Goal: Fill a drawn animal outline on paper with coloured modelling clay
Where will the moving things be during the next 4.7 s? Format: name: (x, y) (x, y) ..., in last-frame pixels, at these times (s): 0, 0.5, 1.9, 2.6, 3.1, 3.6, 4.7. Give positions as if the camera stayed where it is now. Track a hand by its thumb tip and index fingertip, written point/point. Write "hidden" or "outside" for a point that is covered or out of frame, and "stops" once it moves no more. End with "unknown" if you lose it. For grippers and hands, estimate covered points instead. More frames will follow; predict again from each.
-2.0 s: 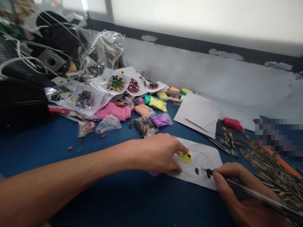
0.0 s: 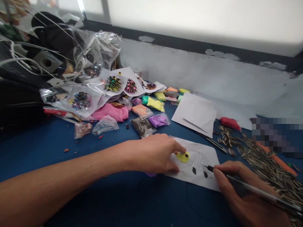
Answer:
black and clear pen: (253, 189) (253, 190) (253, 192) (273, 194) (269, 196) stops
right hand: (213, 169)/(215, 171) (215, 171)/(217, 176) (214, 173)/(217, 178) (229, 171)/(229, 174) (223, 173)/(223, 175) (222, 172)/(221, 177) (223, 173)/(221, 181)

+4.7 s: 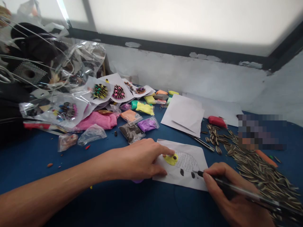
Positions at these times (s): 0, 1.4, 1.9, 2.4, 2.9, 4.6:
black and clear pen: (244, 192) (245, 190) (247, 191) (247, 189) (247, 190) (223, 158)
lump of purple clay: (137, 180) (137, 180) (137, 180) (137, 180) (137, 180) (156, 164)
left hand: (164, 173)/(175, 154) (164, 171)/(175, 154) (164, 172)/(175, 154) (164, 172)/(175, 154) (164, 172)/(175, 154) (178, 132)/(179, 144)
right hand: (206, 172)/(205, 180) (209, 171)/(208, 179) (209, 172)/(210, 179) (211, 171)/(212, 177) (209, 172)/(210, 180) (216, 172)/(220, 189)

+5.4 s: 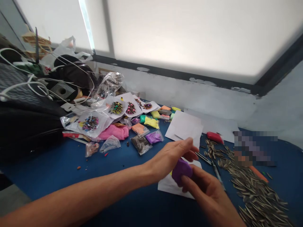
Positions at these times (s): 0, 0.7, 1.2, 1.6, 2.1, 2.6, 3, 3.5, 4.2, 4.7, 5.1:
lump of purple clay: (182, 172) (206, 174) (200, 174) (198, 171) (190, 175) (188, 175) stops
paper with animal drawing: (178, 182) (186, 180) (187, 180) (183, 180) (185, 182) (183, 181) stops
left hand: (194, 140)/(198, 154) (165, 155)/(170, 157) (167, 156)/(169, 159) (172, 152)/(173, 155) (178, 194)/(184, 162) stops
right hand: (179, 174)/(174, 170) (198, 169)/(197, 170) (198, 167)/(194, 167) (197, 165)/(194, 167) (191, 168)/(190, 172) (188, 169)/(189, 172) (188, 172)/(186, 173) (191, 185)/(184, 172) (185, 184)/(178, 173) (188, 186)/(180, 174) (188, 185)/(180, 175)

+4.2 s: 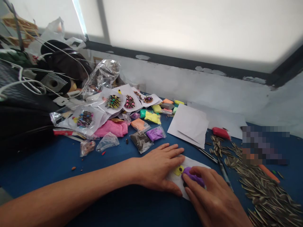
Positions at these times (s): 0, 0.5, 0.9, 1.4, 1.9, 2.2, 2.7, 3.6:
right hand: (191, 188)/(182, 175) (193, 189)/(184, 175) (194, 189)/(184, 177) (191, 191)/(183, 178) (186, 190)/(179, 177) (188, 194)/(181, 180) (189, 191)/(181, 177) (192, 178)/(186, 169)

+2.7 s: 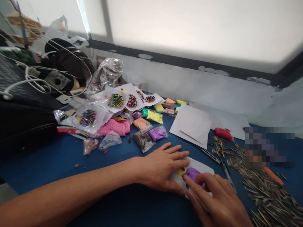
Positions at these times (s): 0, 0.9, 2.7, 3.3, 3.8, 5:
left hand: (186, 197)/(193, 163) (187, 198)/(192, 162) (186, 199)/(198, 171) (186, 199)/(198, 172) (185, 198)/(199, 172) (185, 197)/(201, 173)
right hand: (192, 191)/(184, 177) (195, 178)/(189, 169) (224, 209)/(201, 188) (196, 178)/(197, 180) (199, 178)/(197, 182) (200, 181)/(196, 178)

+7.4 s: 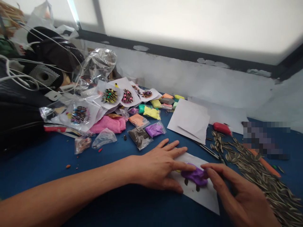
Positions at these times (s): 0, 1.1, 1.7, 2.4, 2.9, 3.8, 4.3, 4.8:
lump of purple clay: (196, 175) (191, 174) (190, 172) (189, 171) (190, 171) (188, 171) stops
left hand: (184, 196)/(198, 170) (185, 194)/(192, 151) (184, 193)/(190, 152) (181, 193)/(187, 153) stops
right hand: (208, 172)/(201, 166) (191, 161)/(189, 161) (192, 162)/(186, 162) (195, 165)/(186, 158) (196, 165)/(187, 157) (193, 167)/(183, 160) (198, 174)/(185, 162) (196, 173)/(185, 161)

